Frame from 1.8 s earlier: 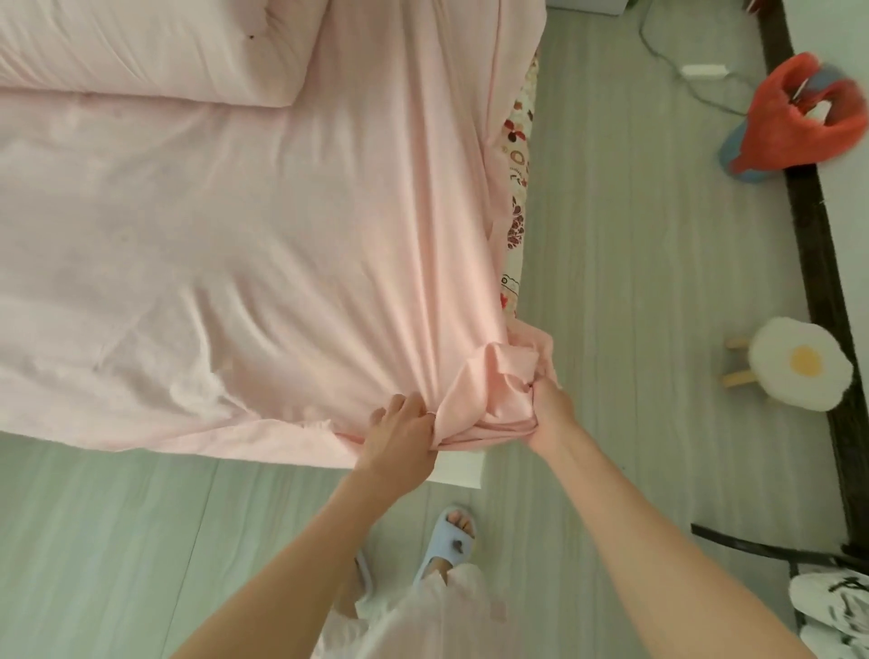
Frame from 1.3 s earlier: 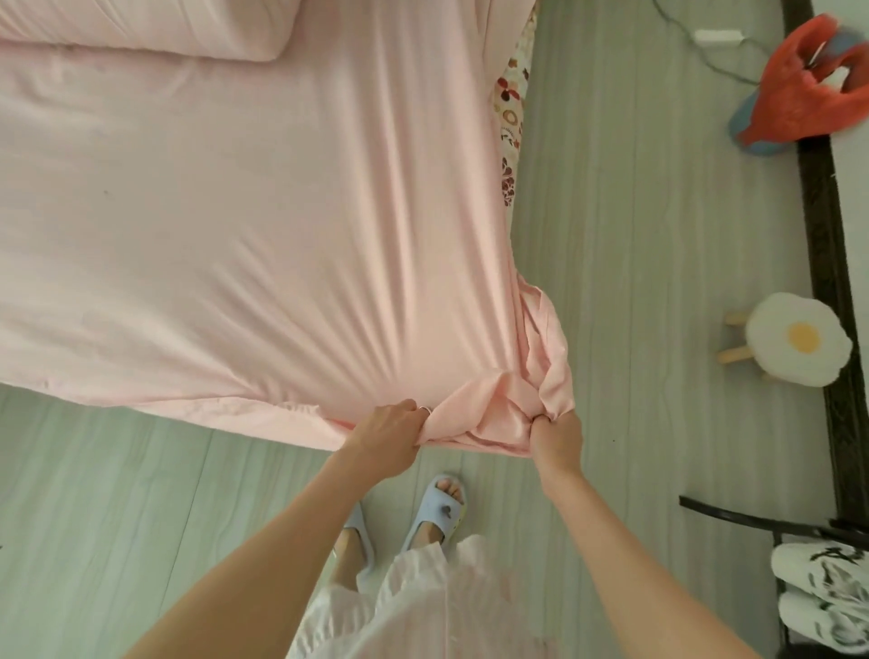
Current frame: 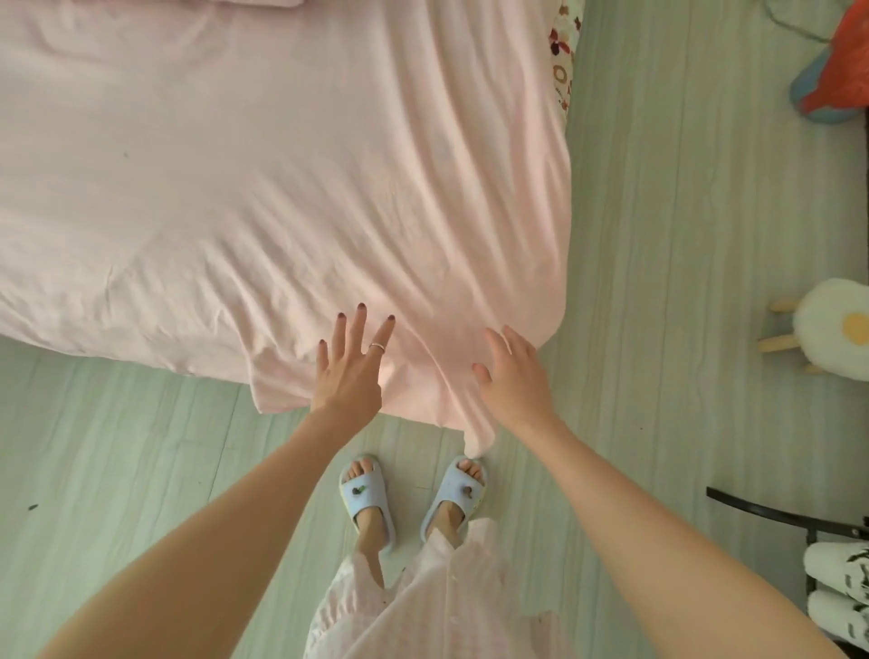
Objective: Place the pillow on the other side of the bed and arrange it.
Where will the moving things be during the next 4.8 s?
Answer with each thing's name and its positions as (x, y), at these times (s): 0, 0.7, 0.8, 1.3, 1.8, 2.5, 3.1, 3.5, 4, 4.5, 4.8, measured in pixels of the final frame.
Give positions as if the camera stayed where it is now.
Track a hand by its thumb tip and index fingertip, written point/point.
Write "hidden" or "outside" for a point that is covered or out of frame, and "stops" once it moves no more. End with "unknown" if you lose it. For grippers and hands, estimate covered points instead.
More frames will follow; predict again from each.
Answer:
pink bed sheet: (299, 177) (299, 177) (299, 177) (324, 248) (320, 245) (315, 221) (330, 228) (319, 216) (297, 206) stops
left hand: (355, 374)/(383, 310) (215, 395)/(221, 390) (201, 387)/(199, 385) (208, 370)/(201, 375) (172, 394)/(171, 397) (273, 352)/(300, 321) (365, 394)/(400, 371) (313, 392)/(357, 360) (176, 353)/(211, 325) outside/(49, 283) outside
right hand: (480, 360)/(489, 324) (330, 388)/(336, 402) (320, 396)/(320, 411) (366, 405)/(356, 414) (365, 441)/(358, 452) (365, 367)/(377, 338) (458, 424)/(469, 397) (394, 374)/(400, 379) (258, 341)/(270, 352) (92, 282)/(123, 268) (27, 236)/(50, 233)

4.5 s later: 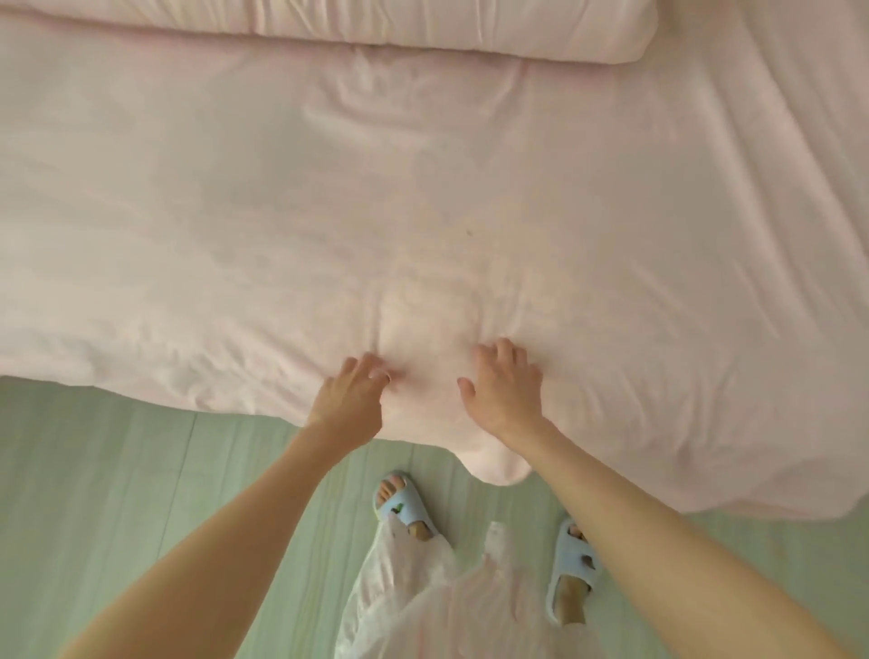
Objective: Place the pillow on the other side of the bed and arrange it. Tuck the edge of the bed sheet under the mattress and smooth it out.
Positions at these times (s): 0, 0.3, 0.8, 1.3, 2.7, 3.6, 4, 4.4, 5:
pink bed sheet: (448, 245) (448, 245) (448, 245) (448, 245) (302, 199) (270, 211) (349, 295) stops
left hand: (361, 397)/(391, 374) (290, 381)/(314, 343) (173, 411)/(192, 364) (63, 351)/(87, 309) outside outside outside outside (82, 112)/(109, 96)
right hand: (466, 377)/(478, 357) (412, 332)/(413, 323) (291, 322)/(294, 308) (156, 290)/(170, 276) outside outside (17, 328)/(21, 291) (55, 259)/(72, 235) (179, 110)/(187, 89)

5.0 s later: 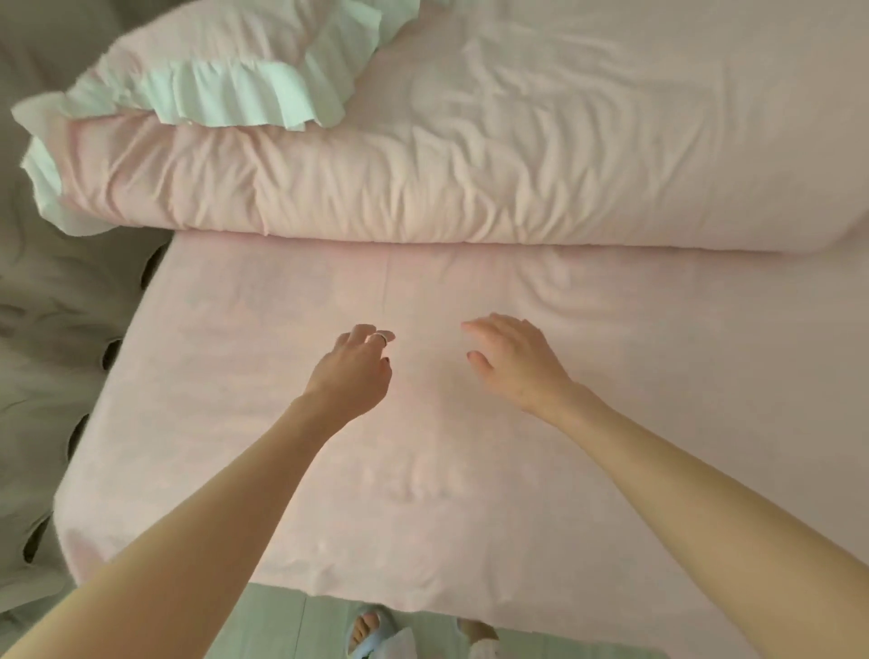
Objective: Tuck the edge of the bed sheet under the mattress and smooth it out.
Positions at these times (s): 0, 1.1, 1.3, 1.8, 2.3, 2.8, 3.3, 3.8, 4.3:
pink duvet with white ruffles: (489, 129) (549, 46) (537, 62) (503, 104) (509, 67) (441, 1) (242, 37) (218, 75) (226, 222)
left hand: (380, 353)/(388, 328) (471, 221)/(477, 154) (469, 231)/(470, 213) (451, 242)/(455, 253) (287, 153)/(292, 129) (269, 208)/(249, 226) outside outside outside
right hand: (471, 348)/(463, 320) (543, 191)/(565, 191) (543, 230)/(545, 242) (570, 159)/(565, 159) (565, 195)/(567, 197) (434, 226)/(431, 98) (231, 258)/(211, 232) (101, 432)/(121, 336) (203, 600)/(243, 530)

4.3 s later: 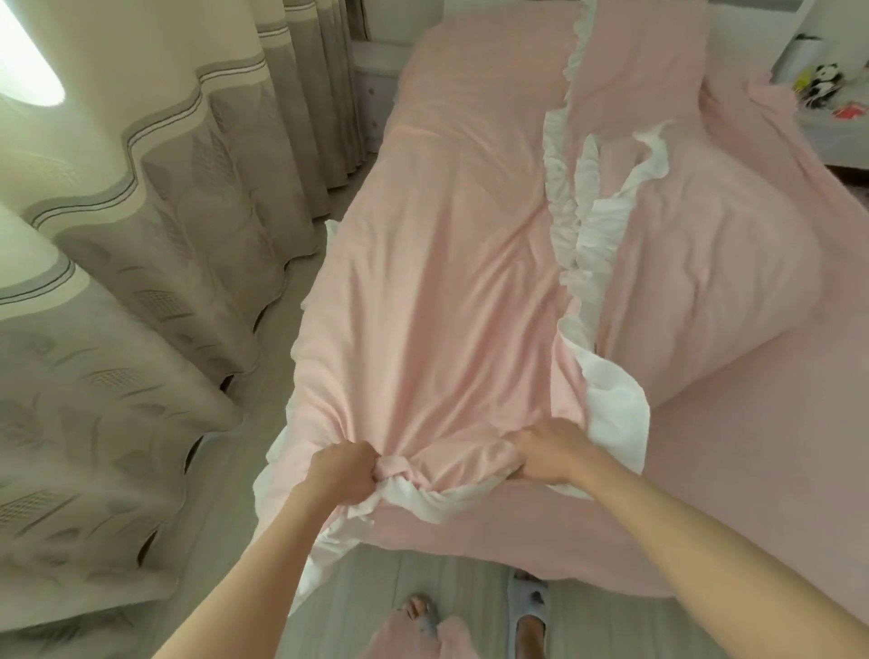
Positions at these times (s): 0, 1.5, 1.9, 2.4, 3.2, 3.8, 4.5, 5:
pink duvet with white ruffles: (530, 272) (556, 303) (602, 283) (622, 288) (790, 292) (828, 346) (695, 301) (729, 295)
left hand: (365, 468)/(366, 474) (538, 410)/(537, 400) (651, 388)/(609, 377) (700, 467)/(678, 457) (806, 380)/(749, 391) outside (666, 388)/(617, 334) (774, 385)/(700, 374)
right hand: (499, 470)/(499, 444) (637, 430)/(627, 432) (701, 369)/(687, 366) (708, 369)/(701, 364) outside outside (763, 398)/(769, 352) (833, 434)/outside

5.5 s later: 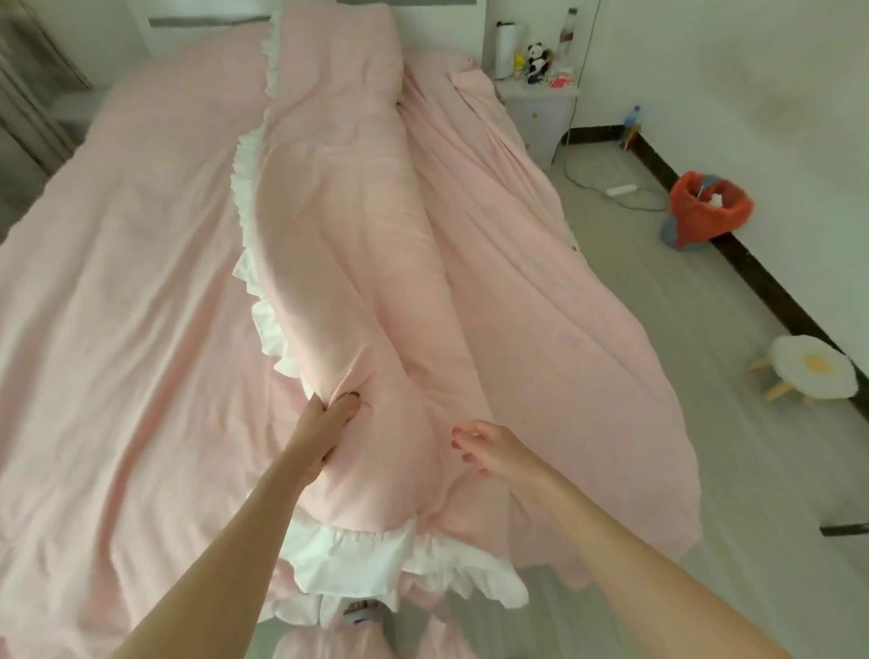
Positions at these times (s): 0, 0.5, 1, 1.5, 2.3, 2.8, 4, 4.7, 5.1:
pink bed sheet: (557, 340) (557, 340) (557, 340) (557, 340) (557, 340) (557, 340) (489, 281) (499, 282) (513, 295)
pink duvet with white ruffles: (258, 312) (403, 274) (295, 328) stops
left hand: (366, 396)/(355, 398) (536, 375)/(547, 375) (477, 406)/(439, 367) (624, 371)/(615, 378) (747, 274)/(746, 276) (641, 238)/(634, 240) (587, 274)/(585, 265) (628, 249)/(619, 250) (671, 232)/(661, 237)
right hand: (455, 432)/(450, 437) (625, 399)/(615, 381) (560, 420)/(547, 406) (692, 371)/(681, 387) (793, 267)/(774, 279) (674, 208)/(666, 219) (555, 233)/(553, 237) (591, 217)/(591, 228) (629, 212)/(632, 219)

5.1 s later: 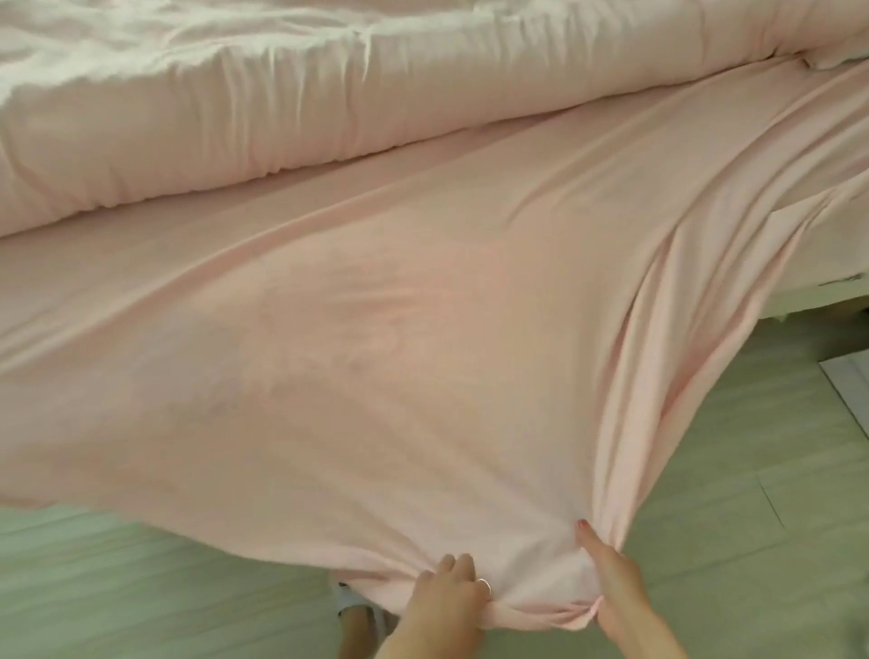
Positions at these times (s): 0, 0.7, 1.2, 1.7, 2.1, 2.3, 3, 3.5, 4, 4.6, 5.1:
pink bed sheet: (434, 340) (435, 318) (427, 340) (389, 320) (389, 320) (391, 329) (437, 337) (437, 337) (437, 337) (437, 337) (701, 183)
left hand: (475, 615)/(477, 590) (414, 595)/(444, 566) outside/(480, 611) (203, 435)/(220, 399) (15, 461)/(43, 374) (37, 419)/(46, 380) (82, 340)/(102, 350) (323, 197)/(311, 177) (497, 249)/(509, 244) (544, 214)/(544, 233) (709, 243)/(691, 231)
right hand: (569, 524)/(568, 541) (541, 494)/(551, 505) (580, 548)/(596, 558) (324, 423)/(349, 398) (119, 368)/(122, 300) (164, 368)/(148, 350) (189, 322)/(208, 319) (410, 238)/(422, 214) (569, 280)/(579, 277) (664, 268)/(672, 264) (776, 218)/(786, 246)

